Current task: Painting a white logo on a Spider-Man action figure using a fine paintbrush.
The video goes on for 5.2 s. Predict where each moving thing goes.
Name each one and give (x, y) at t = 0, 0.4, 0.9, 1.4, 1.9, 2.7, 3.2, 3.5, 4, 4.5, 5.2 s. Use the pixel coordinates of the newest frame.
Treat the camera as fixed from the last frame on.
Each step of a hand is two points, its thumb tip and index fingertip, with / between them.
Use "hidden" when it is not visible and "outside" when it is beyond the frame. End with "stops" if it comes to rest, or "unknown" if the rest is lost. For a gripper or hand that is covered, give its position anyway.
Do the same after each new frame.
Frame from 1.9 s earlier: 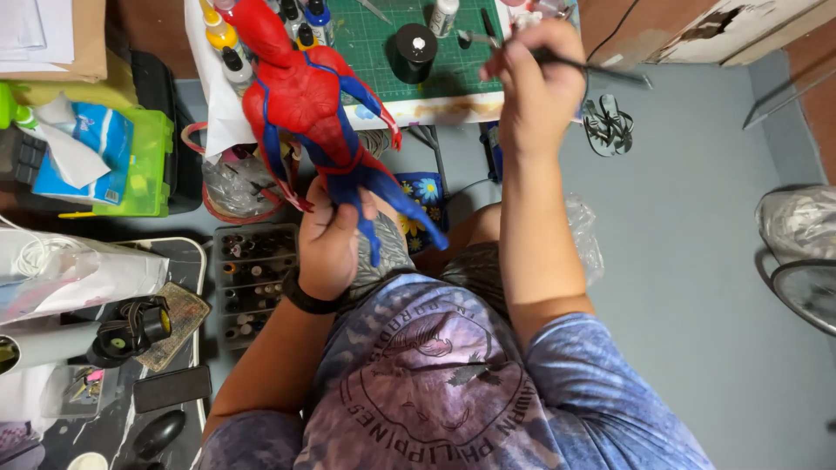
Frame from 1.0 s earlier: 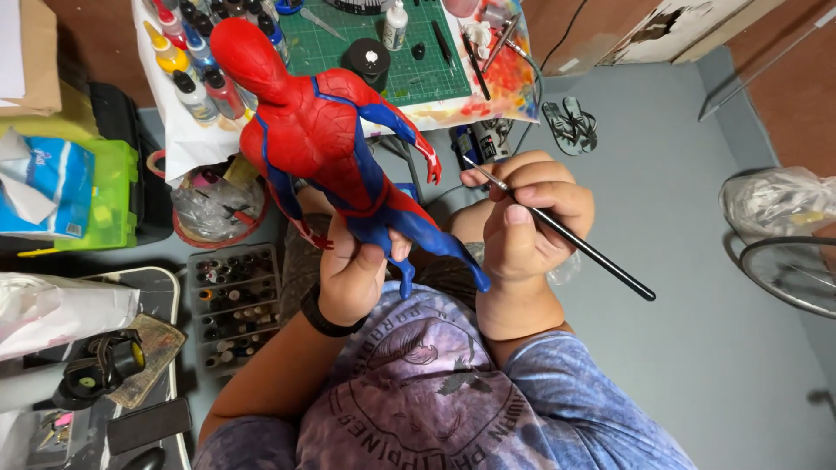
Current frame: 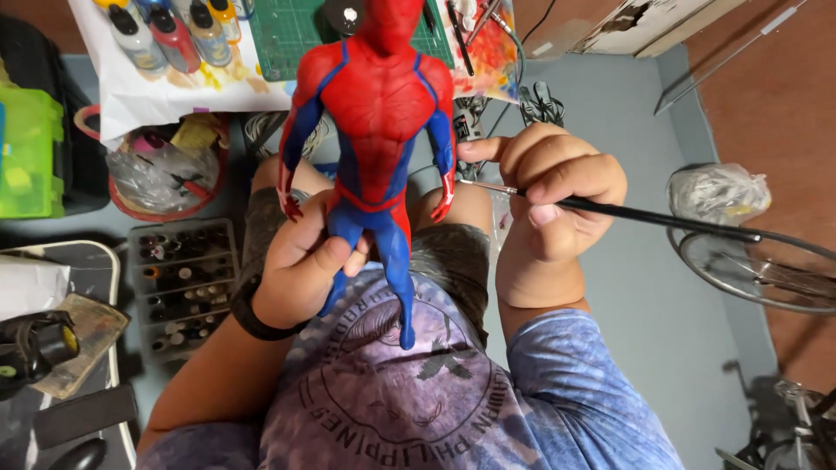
red and blue Spider-Man action figure: (372, 176) (388, 178) (384, 171) (392, 179) stops
fine black paintbrush: (609, 210) (596, 224) (582, 248) (565, 256) (555, 260) stops
left hand: (339, 243)/(369, 211) (350, 241)/(375, 220) (344, 237)/(367, 227) (360, 246)/(372, 230) (360, 247)/(378, 219) stops
right hand: (539, 205)/(533, 202) (524, 207)/(523, 206) (512, 212)/(511, 210) (501, 221)/(495, 214) (494, 215)/(490, 217) stops

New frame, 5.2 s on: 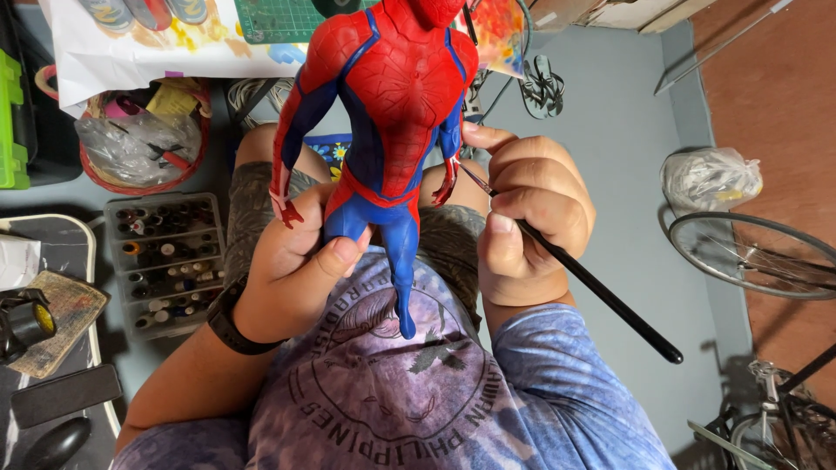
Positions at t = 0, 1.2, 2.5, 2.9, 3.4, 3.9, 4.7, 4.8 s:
fine black paintbrush: (570, 261) (594, 252) (591, 258) (595, 260) (588, 261) (588, 259) (596, 252) (594, 254)
left hand: (354, 241)/(370, 211) (344, 239)/(368, 224) stops
right hand: (501, 217)/(496, 211) (519, 212)/(510, 211) (512, 212)/(500, 216) (514, 216)/(503, 218) (506, 217)/(502, 215) (507, 216)/(501, 216) (516, 212)/(507, 214) (514, 212)/(504, 217)

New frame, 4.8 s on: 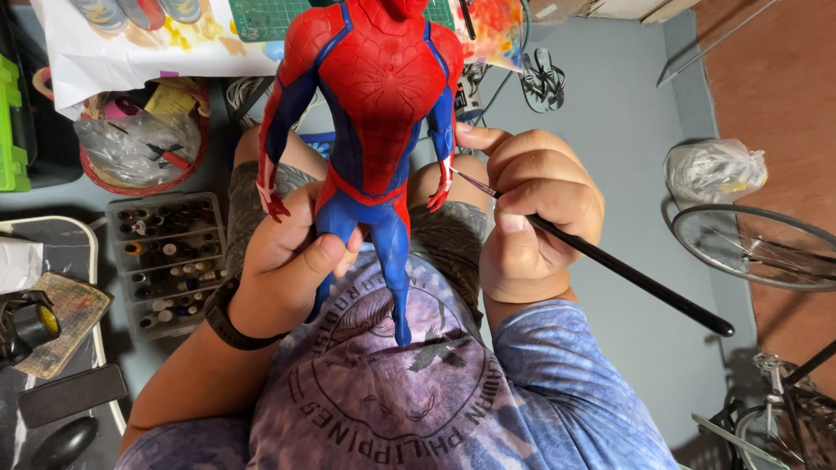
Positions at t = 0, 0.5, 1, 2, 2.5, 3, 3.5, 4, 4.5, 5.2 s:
red and blue Spider-Man action figure: (372, 166) (372, 166) (371, 166) (374, 167) (363, 165) (306, 110) (294, 101) (371, 139) (400, 168) (405, 214)
fine black paintbrush: (592, 252) (593, 258) (597, 258) (595, 254) (611, 224) (532, 219) (407, 192) (486, 168) (525, 162) (524, 165)
left hand: (336, 242)/(360, 212) (335, 241)/(358, 220) (336, 240)/(358, 216) (337, 241)/(358, 217) (330, 237)/(353, 209) (320, 179)/(313, 138) (328, 161)/(322, 146) (306, 210)/(264, 107) (164, 162)/(322, 156) (355, 246)/(369, 224)
right hand: (510, 210)/(501, 215) (507, 215)/(504, 215) (507, 226)/(505, 220) (508, 216)/(503, 220) (524, 203)/(515, 209) (499, 158)/(485, 142) (357, 159)/(388, 148) (436, 149)/(464, 142) (469, 163)/(496, 143) (478, 164)/(488, 155)

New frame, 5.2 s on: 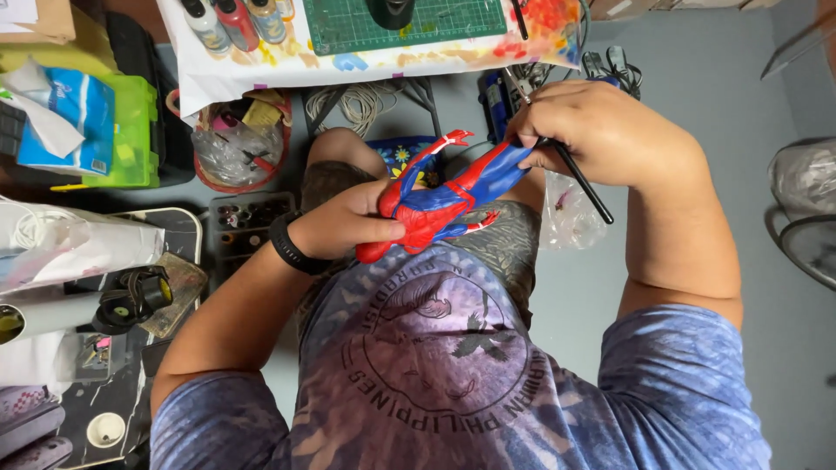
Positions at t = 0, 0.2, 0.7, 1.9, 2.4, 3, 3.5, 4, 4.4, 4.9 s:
red and blue Spider-Man action figure: (448, 202) (449, 206) (450, 206) (475, 215) stops
fine black paintbrush: (564, 154) (567, 152) (572, 150) (566, 216) (554, 219) stops
left hand: (401, 231)/(416, 212) (401, 235)/(410, 224) (406, 236)/(421, 216) (432, 266)/(408, 253) (428, 264)/(401, 254) (430, 267)/(414, 256) stops
right hand: (519, 154)/(529, 145) (521, 159)/(533, 146) (526, 167)/(532, 134) (521, 207)/(541, 200) (521, 216)/(531, 213) (519, 216)/(528, 210) (511, 216)/(524, 210) stops

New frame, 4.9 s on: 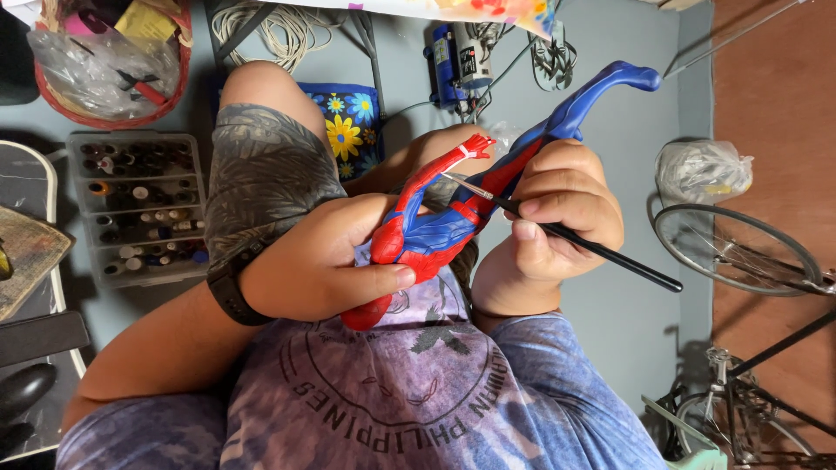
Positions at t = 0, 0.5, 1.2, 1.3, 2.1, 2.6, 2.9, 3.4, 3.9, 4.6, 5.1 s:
right hand: (520, 220)/(529, 212) (519, 218)/(528, 210) (522, 221)/(531, 211) (522, 219)/(531, 211) (520, 217)/(524, 210) (522, 214)/(526, 207) (523, 216)/(527, 207) (524, 212)/(530, 207) (526, 211)/(530, 207) (529, 210)/(536, 207) (533, 208)/(538, 208)

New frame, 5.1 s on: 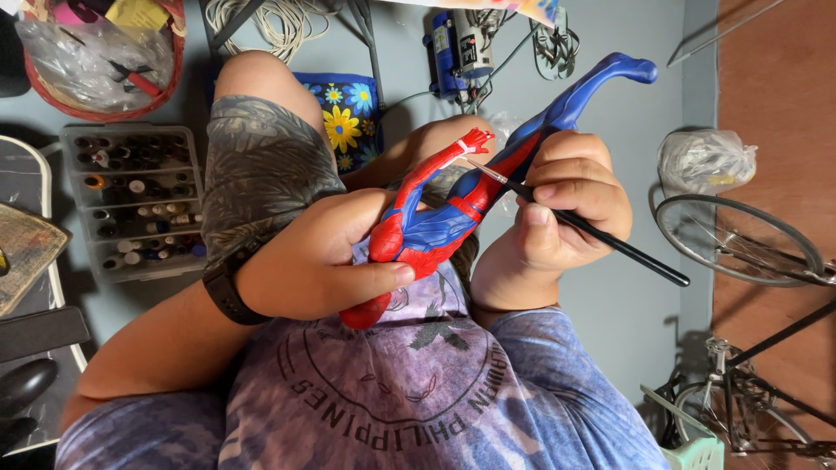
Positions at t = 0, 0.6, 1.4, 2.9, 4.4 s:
red and blue Spider-Man action figure: (462, 209) (464, 208) (460, 202) (403, 84) (504, 118)
fine black paintbrush: (576, 221) (578, 220) (585, 204) hidden (636, 143)
left hand: (409, 268)/(384, 250) (410, 268)/(383, 251) (406, 258)/(378, 241) (365, 117)/(364, 112) (437, 181)/(441, 161)
right hand: (536, 203)/(541, 202) (539, 202)/(543, 199) (555, 191)/(562, 183) outside (576, 120)/(581, 109)

